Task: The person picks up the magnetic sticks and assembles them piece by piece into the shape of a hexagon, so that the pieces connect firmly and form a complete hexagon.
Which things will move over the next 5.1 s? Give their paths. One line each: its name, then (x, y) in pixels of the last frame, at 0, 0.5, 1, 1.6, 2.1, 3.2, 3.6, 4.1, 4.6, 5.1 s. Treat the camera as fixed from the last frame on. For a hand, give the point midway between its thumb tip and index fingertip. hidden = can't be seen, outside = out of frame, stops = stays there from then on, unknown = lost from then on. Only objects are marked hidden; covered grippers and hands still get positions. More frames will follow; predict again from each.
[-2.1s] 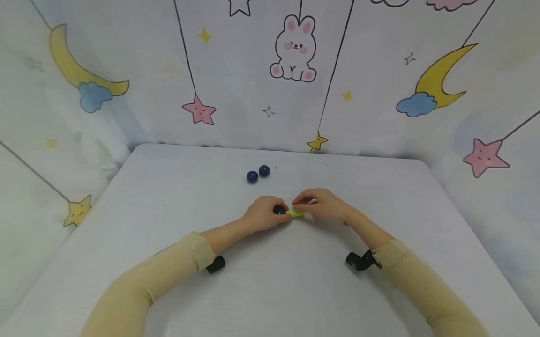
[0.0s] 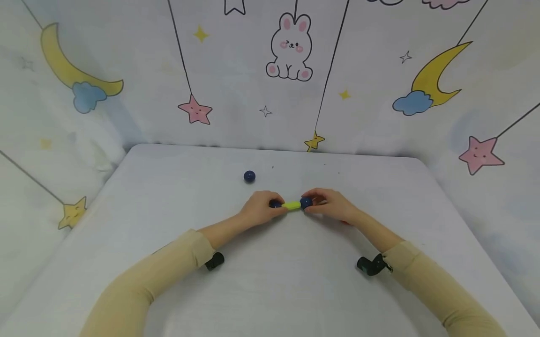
chain of magnetic sticks and balls: (274, 204) (273, 202) (239, 219) (240, 210) (240, 202) stops
yellow-green magnetic stick: hidden hidden hidden (356, 214) (356, 214) (356, 214) (356, 214) (355, 213) (353, 212) (330, 209)
right hand: (307, 203) (305, 201) (305, 203) (305, 207) (304, 210) (305, 209) (305, 210) (317, 207) (355, 212) (331, 209)

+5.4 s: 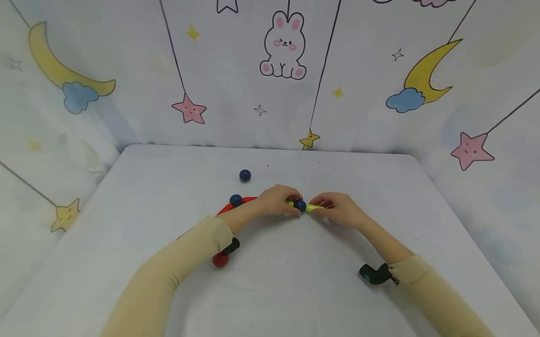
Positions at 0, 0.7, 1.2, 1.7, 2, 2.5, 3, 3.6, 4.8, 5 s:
chain of magnetic sticks and balls: (236, 200) (224, 201) (212, 202) (210, 203) (211, 203) (211, 203) (213, 203) (229, 203) stops
yellow-green magnetic stick: (290, 203) hidden hidden hidden hidden hidden hidden (256, 200) stops
dark blue magnetic ball: (300, 205) (287, 202) (277, 204) (275, 204) (275, 204) (277, 203) (278, 201) hidden hidden hidden
yellow-green magnetic stick: (314, 208) (301, 207) (292, 210) (288, 210) (289, 211) (291, 210) (293, 207) (299, 206) stops
dark blue magnetic ball: (245, 175) (245, 175) (245, 175) (244, 175) (250, 176) (297, 193) (309, 209) stops
red magnetic stick: (348, 217) (348, 217) (348, 217) (348, 217) (348, 217) (348, 217) hidden hidden (326, 214) (325, 214)
left hand: (304, 208) (298, 209) (287, 211) (285, 211) (285, 211) (286, 210) (289, 207) (309, 212) (309, 210) (306, 209)
right hand: (314, 209) (301, 206) (272, 177) (246, 174) (252, 177) (298, 194) (311, 211) (317, 209) (326, 218) (325, 218)

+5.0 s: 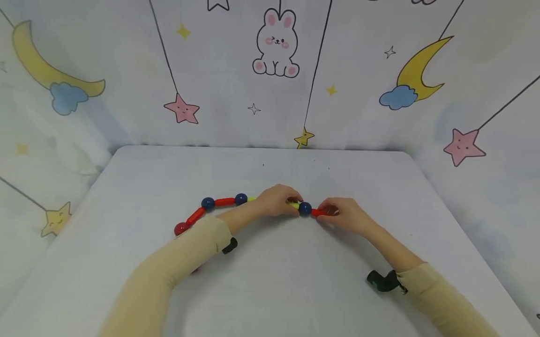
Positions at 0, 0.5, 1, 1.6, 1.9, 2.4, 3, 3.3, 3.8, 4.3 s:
chain of magnetic sticks and balls: (224, 202) (240, 201) (245, 199) (251, 203) (252, 205) (255, 214) (259, 222) stops
yellow-green magnetic stick: (251, 199) (256, 201) (261, 196) (266, 193) (267, 193) (271, 197) (275, 201) stops
dark blue magnetic ball: hidden (272, 202) (276, 197) (281, 191) (282, 192) (286, 196) (291, 202) stops
yellow-green magnetic stick: (294, 205) (288, 205) (290, 204) (290, 202) (290, 202) (290, 206) (293, 212) (292, 214) (293, 222) (292, 218)
dark blue magnetic ball: (305, 209) (304, 209) (305, 212) (299, 215) (299, 216) (297, 222) hidden hidden hidden (295, 237)
red magnetic stick: (319, 213) (318, 213) (316, 219) (308, 231) (308, 232) (295, 241) (284, 243) (279, 244) stops
left hand: (301, 207) (204, 216) (192, 232) (218, 252) (227, 266) (242, 260) (261, 255) (265, 252) (260, 230) (241, 205)
right hand: (320, 216) (320, 217) (318, 220) (310, 222) (306, 228) (298, 237) (290, 242) (286, 245) (288, 231) (294, 221)

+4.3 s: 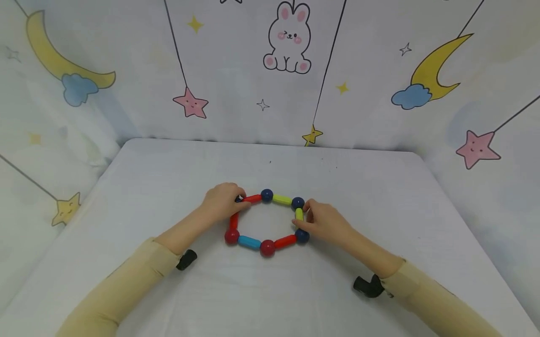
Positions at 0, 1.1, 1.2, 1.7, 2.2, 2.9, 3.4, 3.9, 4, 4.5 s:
chain of magnetic sticks and balls: (267, 221) (278, 215) stops
yellow-green magnetic stick: (283, 199) (280, 188) stops
dark blue magnetic ball: (298, 203) (294, 192) stops
yellow-green magnetic stick: (300, 216) (302, 203) (302, 203) (303, 198) hidden hidden (308, 202) stops
dark blue magnetic ball: (302, 236) (315, 214) (316, 213) (318, 215) (319, 217) (320, 218) (318, 216) (316, 214) hidden hidden
red magnetic stick: (285, 242) hidden hidden hidden (309, 228) (309, 227) (309, 227) (306, 229) (310, 224) (306, 231)
left hand: (248, 202) (257, 239) (258, 241) (269, 228) (271, 189) (271, 188) (259, 205) (265, 214) (262, 225) (257, 232)
right hand: (301, 220) (286, 244) (288, 245) (292, 220) (294, 194) (296, 192) (311, 207) (301, 211) (297, 222) (297, 241)

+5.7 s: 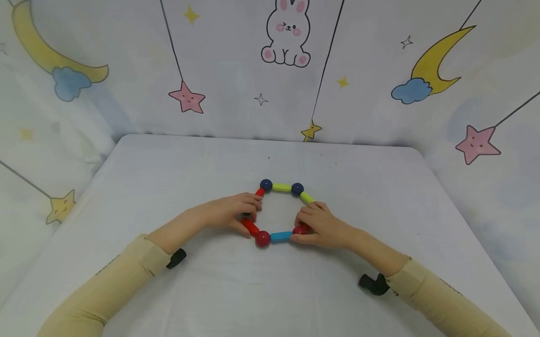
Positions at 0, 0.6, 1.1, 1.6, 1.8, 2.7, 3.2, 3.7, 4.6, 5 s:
left hand: (253, 230) (252, 227) (253, 223) (258, 212) (256, 193) (288, 218) (301, 236) (306, 236) stops
right hand: (296, 235) (296, 235) (297, 236) (300, 220) (309, 202) (309, 201) (310, 203) (311, 203) (316, 207) (315, 207)

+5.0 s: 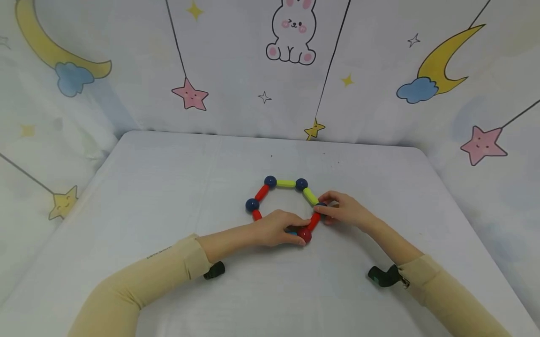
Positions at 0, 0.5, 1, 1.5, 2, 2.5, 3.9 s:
right hand: (318, 206) (316, 208) (317, 207) (319, 229) (317, 228) (316, 226) unknown

